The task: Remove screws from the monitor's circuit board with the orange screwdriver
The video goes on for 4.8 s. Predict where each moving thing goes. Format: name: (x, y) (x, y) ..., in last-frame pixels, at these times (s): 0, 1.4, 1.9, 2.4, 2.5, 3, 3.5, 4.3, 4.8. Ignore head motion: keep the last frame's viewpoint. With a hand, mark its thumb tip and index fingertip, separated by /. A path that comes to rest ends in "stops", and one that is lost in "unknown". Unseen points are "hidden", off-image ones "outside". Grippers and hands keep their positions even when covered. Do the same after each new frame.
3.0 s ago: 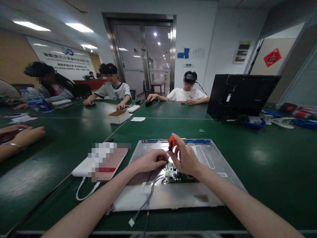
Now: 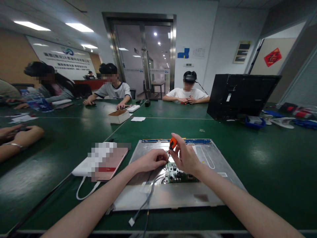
right hand: (172, 151)/(171, 135) (171, 151)/(170, 134) (172, 151)/(170, 134) (171, 150)/(170, 135) (171, 150)/(172, 136) (171, 151)/(165, 140) (172, 147)/(175, 136) (171, 140)/(170, 137) (165, 143)/(165, 139)

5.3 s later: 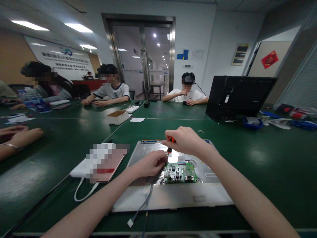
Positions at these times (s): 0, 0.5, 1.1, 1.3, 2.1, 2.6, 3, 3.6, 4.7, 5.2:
right hand: (162, 143)/(170, 142) (162, 148)/(168, 141) (163, 146)/(169, 143) (166, 144)/(169, 142) (169, 145)/(166, 140) (163, 144)/(168, 142) (166, 146)/(167, 141) (168, 144)/(168, 139) (164, 144)/(169, 143) (166, 145)/(166, 142)

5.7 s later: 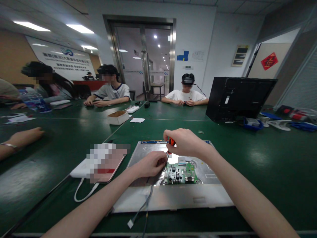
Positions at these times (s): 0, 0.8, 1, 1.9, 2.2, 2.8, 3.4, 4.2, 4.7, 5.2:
right hand: (170, 145)/(166, 143) (169, 146)/(165, 142) (167, 147)/(164, 143) (163, 148)/(167, 143) (166, 145)/(167, 142) (160, 144)/(168, 143) (163, 146)/(168, 141) (161, 145)/(169, 144) (170, 146)/(166, 142) (168, 143)/(168, 142)

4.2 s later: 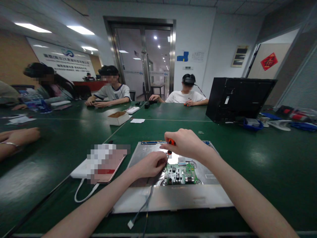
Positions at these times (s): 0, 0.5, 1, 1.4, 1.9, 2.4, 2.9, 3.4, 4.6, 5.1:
right hand: (161, 145)/(169, 144) (170, 147)/(166, 142) (168, 144)/(168, 142) (164, 147)/(167, 142) (171, 146)/(166, 142) (168, 143)/(167, 143) (162, 148)/(166, 142) (170, 145)/(167, 141) stops

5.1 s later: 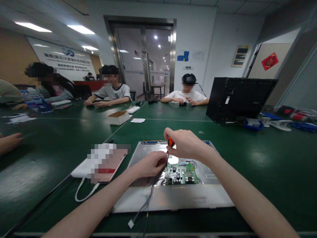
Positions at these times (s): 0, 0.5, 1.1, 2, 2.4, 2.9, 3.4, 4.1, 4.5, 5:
right hand: (170, 146)/(166, 141) (168, 146)/(166, 141) (169, 146)/(166, 139) (163, 147)/(166, 140) (166, 146)/(166, 140) (169, 148)/(165, 143) (168, 146)/(165, 140) (167, 144)/(165, 140) (167, 145)/(166, 140) (169, 146)/(166, 141)

